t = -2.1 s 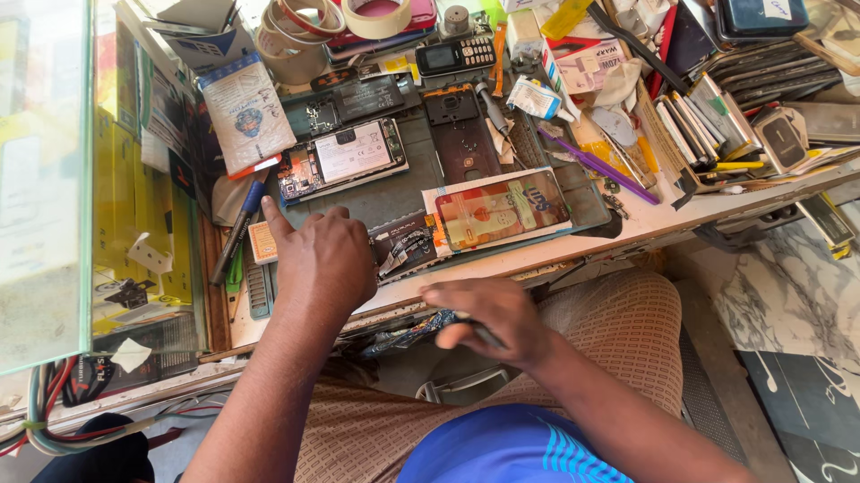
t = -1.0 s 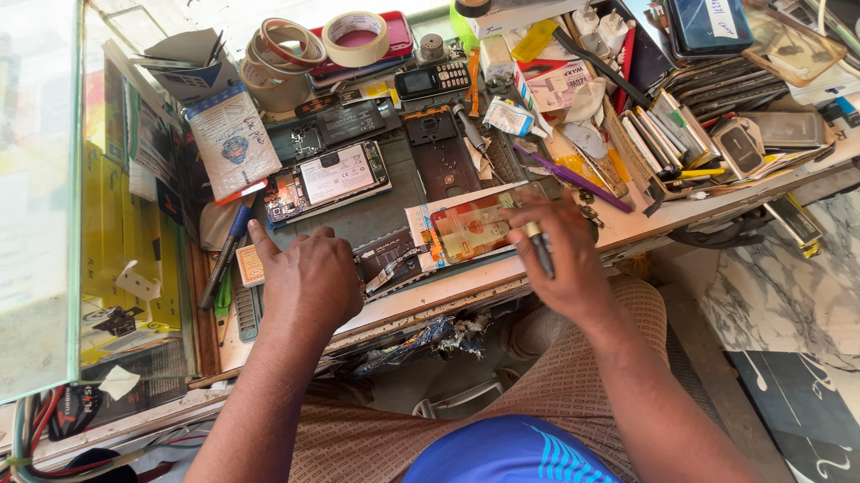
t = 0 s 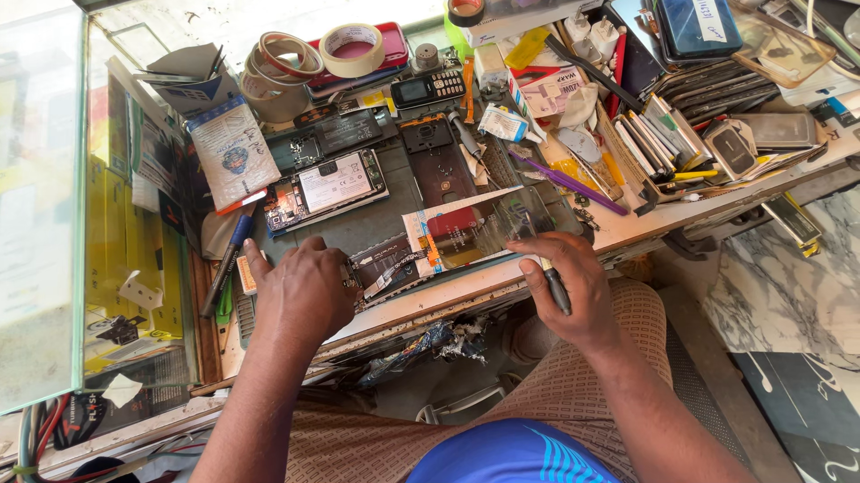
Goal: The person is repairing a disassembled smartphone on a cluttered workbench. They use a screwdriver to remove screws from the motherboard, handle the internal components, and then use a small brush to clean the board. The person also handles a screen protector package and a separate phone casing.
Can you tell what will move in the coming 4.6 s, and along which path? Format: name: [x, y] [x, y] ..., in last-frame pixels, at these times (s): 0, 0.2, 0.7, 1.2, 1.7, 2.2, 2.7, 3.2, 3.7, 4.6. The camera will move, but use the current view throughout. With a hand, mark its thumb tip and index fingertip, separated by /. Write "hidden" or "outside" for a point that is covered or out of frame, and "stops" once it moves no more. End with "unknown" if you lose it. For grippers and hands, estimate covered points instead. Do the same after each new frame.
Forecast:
small grey-handled screwdriver: [555, 286] [562, 283] [425, 361] [403, 357] [401, 358] [403, 353] [407, 352] [448, 341] [549, 242] [568, 252]
left hand: [351, 288]/[335, 274] [354, 288]/[340, 271] [335, 285]/[325, 273] [346, 281]/[326, 276] [347, 282]/[326, 279] [349, 281]/[330, 279] [332, 286]/[325, 280] [338, 286]/[329, 281] [341, 282]/[330, 280] [362, 278]/[335, 281]
right hand: [524, 263]/[519, 247] [530, 252]/[522, 239] [398, 350]/[391, 333] [380, 343]/[369, 333] [379, 345]/[371, 336] [379, 342]/[372, 331] [378, 342]/[372, 331] [414, 339]/[406, 310] [523, 222]/[525, 214] [537, 234]/[552, 225]

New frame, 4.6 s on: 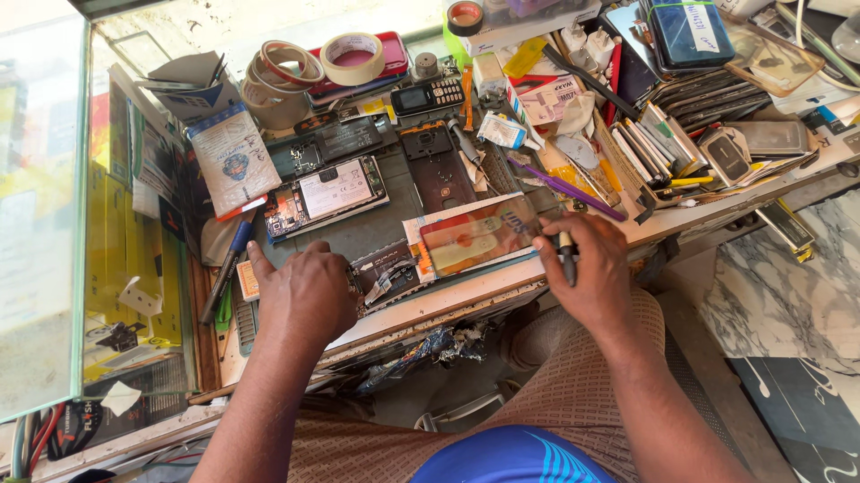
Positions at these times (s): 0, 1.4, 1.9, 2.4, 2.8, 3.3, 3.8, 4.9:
small grey-handled screwdriver: [567, 258] [602, 254] [544, 184] [484, 143] [482, 142] [470, 143] stops
replacement phone display with flex cable: [481, 235] [458, 243] stops
left hand: [362, 284]/[335, 286] [355, 299]/[328, 247] [380, 325]/[328, 259] [378, 316]/[327, 261] [379, 318]/[331, 263] stops
right hand: [536, 239]/[550, 230] [573, 230]/[562, 212] [523, 184]/[510, 155] [473, 153]/[475, 123] [472, 151]/[472, 130] [478, 157]/[464, 147] [429, 303]/[418, 255] [490, 275]/[496, 206]

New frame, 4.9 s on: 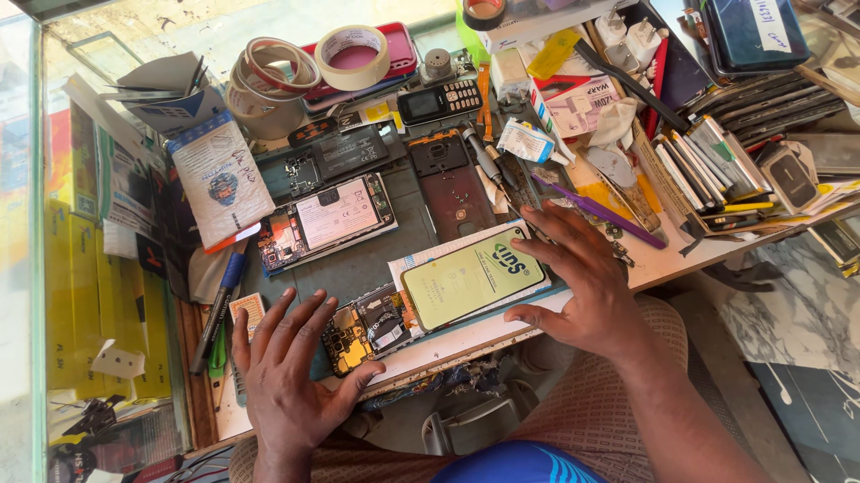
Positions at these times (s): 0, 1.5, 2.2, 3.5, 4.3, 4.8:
replacement phone display with flex cable: [473, 278] [473, 278] [474, 284] [485, 260] [474, 269] [471, 264]
left hand: [384, 366]/[331, 306] [380, 363]/[330, 308] [383, 365]/[331, 306] [399, 372]/[357, 319] [502, 344]/[443, 246] [510, 348]/[462, 257]
right hand: [508, 316]/[517, 241] [531, 289]/[542, 236] [513, 321]/[508, 228] [529, 289]/[478, 203] [527, 294]/[449, 194] [525, 289]/[447, 187]

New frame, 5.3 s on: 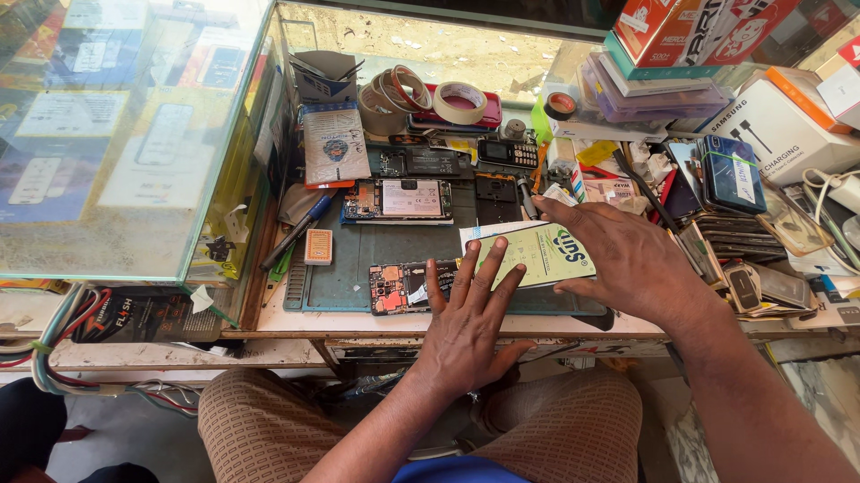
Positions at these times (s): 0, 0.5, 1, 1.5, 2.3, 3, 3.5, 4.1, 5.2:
left hand: [530, 347]/[516, 270] [526, 339]/[509, 258] [524, 333]/[502, 250] [527, 343]/[511, 279] [522, 331]/[502, 262] [517, 322]/[487, 247] [519, 332]/[497, 272] [495, 333]/[474, 298] [544, 347]/[547, 284]

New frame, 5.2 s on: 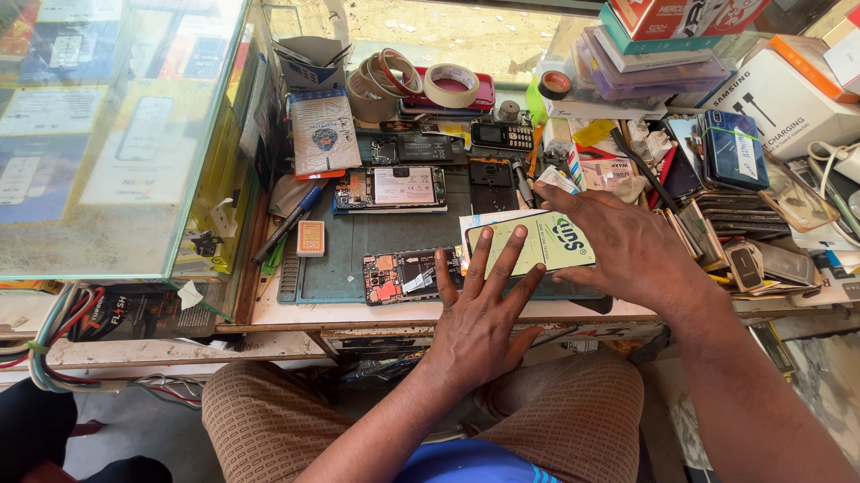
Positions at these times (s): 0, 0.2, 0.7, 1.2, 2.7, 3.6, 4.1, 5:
replacement phone display with flex cable: [531, 244] [530, 246] [535, 256] [521, 267] [513, 265] stops
opened phone body with black battery and orange board: [414, 275] [414, 275] [414, 275] [414, 275] [379, 282] stops
left hand: [540, 333]/[541, 269] [542, 334]/[542, 269] [430, 300]/[401, 239] [390, 321]/[364, 253] [379, 306]/[355, 280] [381, 306]/[355, 286] stops
right hand: [555, 277]/[545, 184] [557, 278]/[544, 183] [558, 295]/[554, 194] [540, 304]/[536, 215] [390, 286]/[393, 278] [393, 299]/[397, 289] stops

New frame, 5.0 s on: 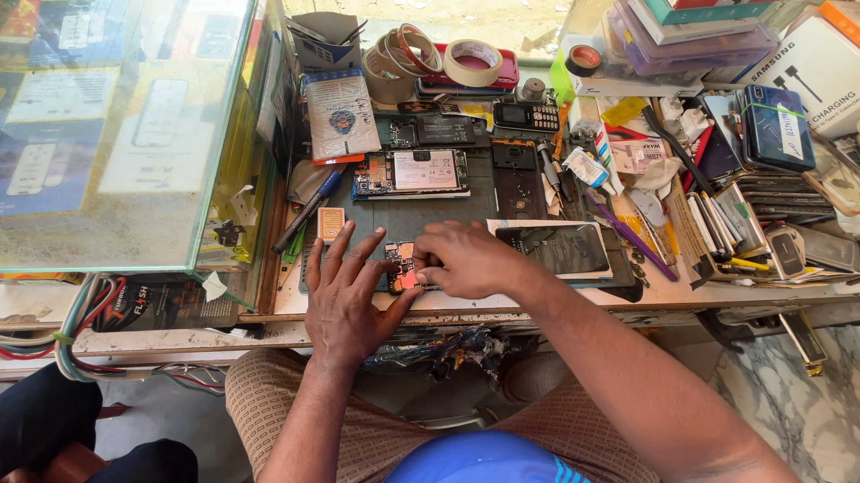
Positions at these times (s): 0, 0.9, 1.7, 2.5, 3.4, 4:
replacement phone display with flex cable: [552, 250] [554, 254] [733, 295] [657, 343] [603, 350] [566, 197]
white screen sleeve with blue logo: [550, 250] [550, 250] [576, 251] [541, 238] [516, 272] [495, 212]
opened phone body with black battery and orange board: [417, 266] [449, 260] [487, 257] stops
left hand: [415, 288]/[391, 270] [418, 289]/[396, 263] [582, 299]/[584, 217] [530, 279]/[585, 204] [491, 312]/[574, 241] [495, 254]/[509, 160]
right hand: [424, 278]/[426, 267] [575, 288]/[551, 218] [739, 348]/[705, 265] [730, 357]/[629, 322] [653, 319]/[580, 336] [653, 124]/[548, 185]

